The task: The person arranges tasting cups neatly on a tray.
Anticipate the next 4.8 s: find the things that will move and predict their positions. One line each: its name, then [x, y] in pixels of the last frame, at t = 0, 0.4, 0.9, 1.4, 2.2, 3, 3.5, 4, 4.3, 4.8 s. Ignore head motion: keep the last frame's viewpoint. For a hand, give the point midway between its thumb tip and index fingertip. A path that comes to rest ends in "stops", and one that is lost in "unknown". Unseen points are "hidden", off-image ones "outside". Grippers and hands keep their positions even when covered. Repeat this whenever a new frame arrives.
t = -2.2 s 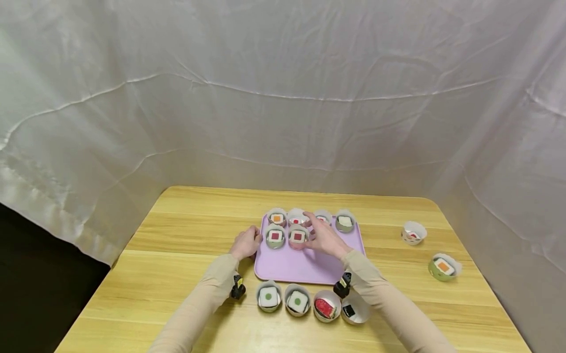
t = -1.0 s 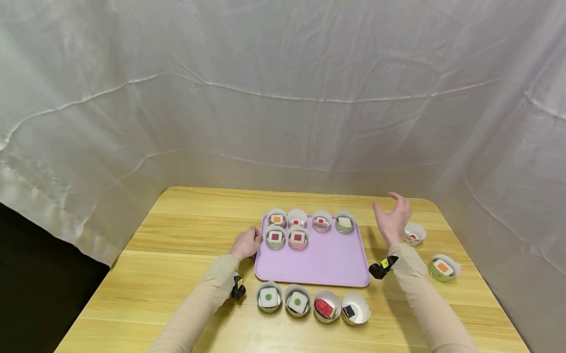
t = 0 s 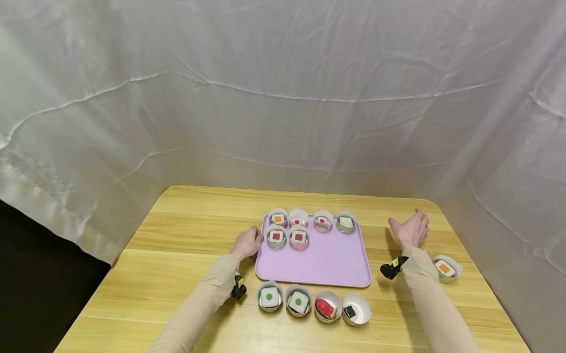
white cup with red-dot sushi: hidden hidden hidden hidden [413, 230] [414, 228] [410, 225] [403, 221] [393, 219] [379, 217]
right hand: [406, 213] [403, 217] [402, 223] [410, 227] [416, 228] [420, 223] [412, 220] [406, 215] [397, 213] [381, 211]

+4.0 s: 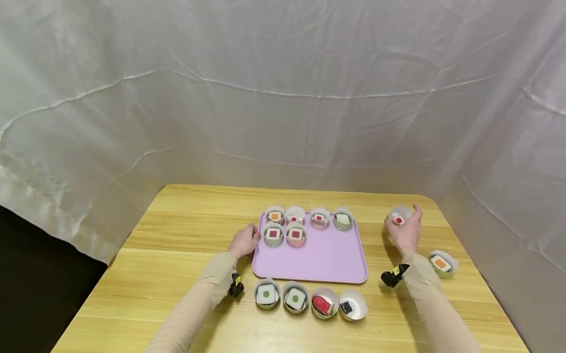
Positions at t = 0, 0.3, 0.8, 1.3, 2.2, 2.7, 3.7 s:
white cup with red-dot sushi: [400, 218] [390, 216] [376, 213] [363, 214] [341, 221] [333, 223] [326, 229]
right hand: [403, 212] [393, 210] [378, 208] [364, 208] [341, 217] [332, 218] [324, 222]

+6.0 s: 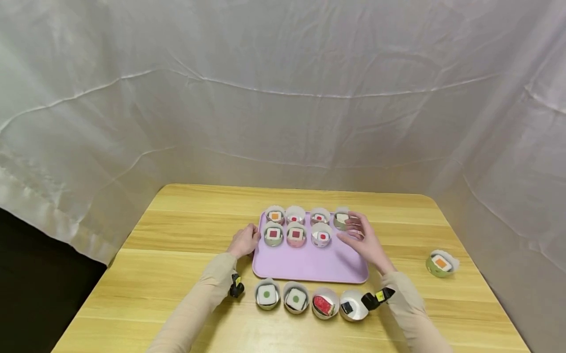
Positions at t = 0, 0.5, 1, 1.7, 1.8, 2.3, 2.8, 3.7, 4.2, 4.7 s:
green cup with orange-square sushi: [442, 264] [442, 264] [442, 264] [442, 264] [442, 264] [443, 263] [442, 263] [433, 258] [414, 249] [399, 242]
right hand: [346, 225] [386, 230] [443, 247] [453, 255] [451, 254] [448, 255] [449, 260] [437, 256] [421, 246] [404, 239]

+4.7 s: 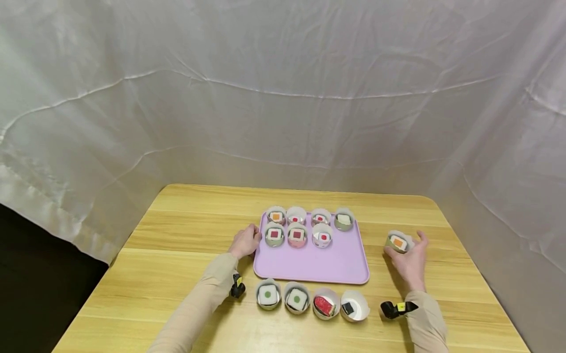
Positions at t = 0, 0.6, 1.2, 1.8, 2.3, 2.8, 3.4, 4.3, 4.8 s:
green cup with orange-square sushi: [400, 243] [381, 239] [367, 239] [354, 241] [354, 241] [353, 241] [350, 239] [345, 237] [345, 237]
right hand: [405, 240] [385, 235] [371, 232] [360, 231] [359, 233] [359, 233] [358, 231] [363, 235] [361, 237]

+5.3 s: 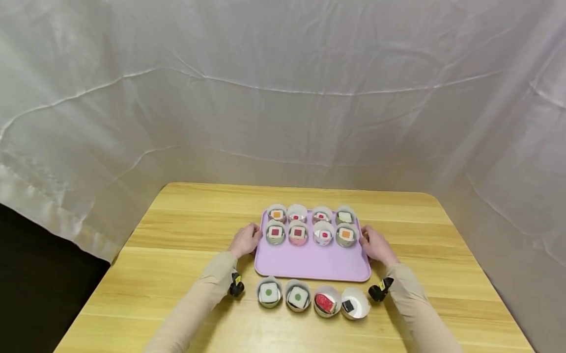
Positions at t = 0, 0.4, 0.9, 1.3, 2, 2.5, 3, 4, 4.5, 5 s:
green cup with green-dot sushi: [269, 292] [269, 292] [269, 292] [269, 292] [269, 293] [270, 293] [270, 293] [268, 273] [268, 262] [271, 257]
left hand: [262, 233] [261, 231] [260, 254] [262, 280] [272, 292] [275, 295] [276, 296] [274, 273] [274, 263] [278, 258]

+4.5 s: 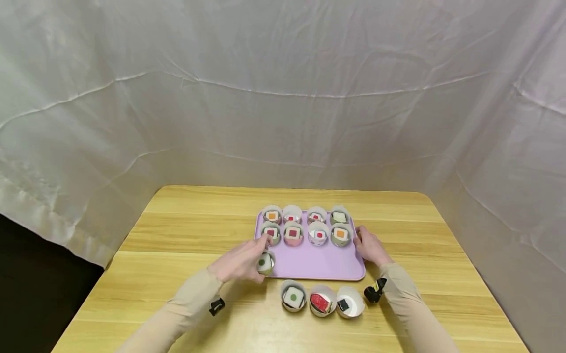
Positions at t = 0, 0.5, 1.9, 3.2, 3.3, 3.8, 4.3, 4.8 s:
left hand: [270, 263] [273, 259] [275, 257] [273, 253] [273, 252] [271, 251] [276, 252] [280, 254]

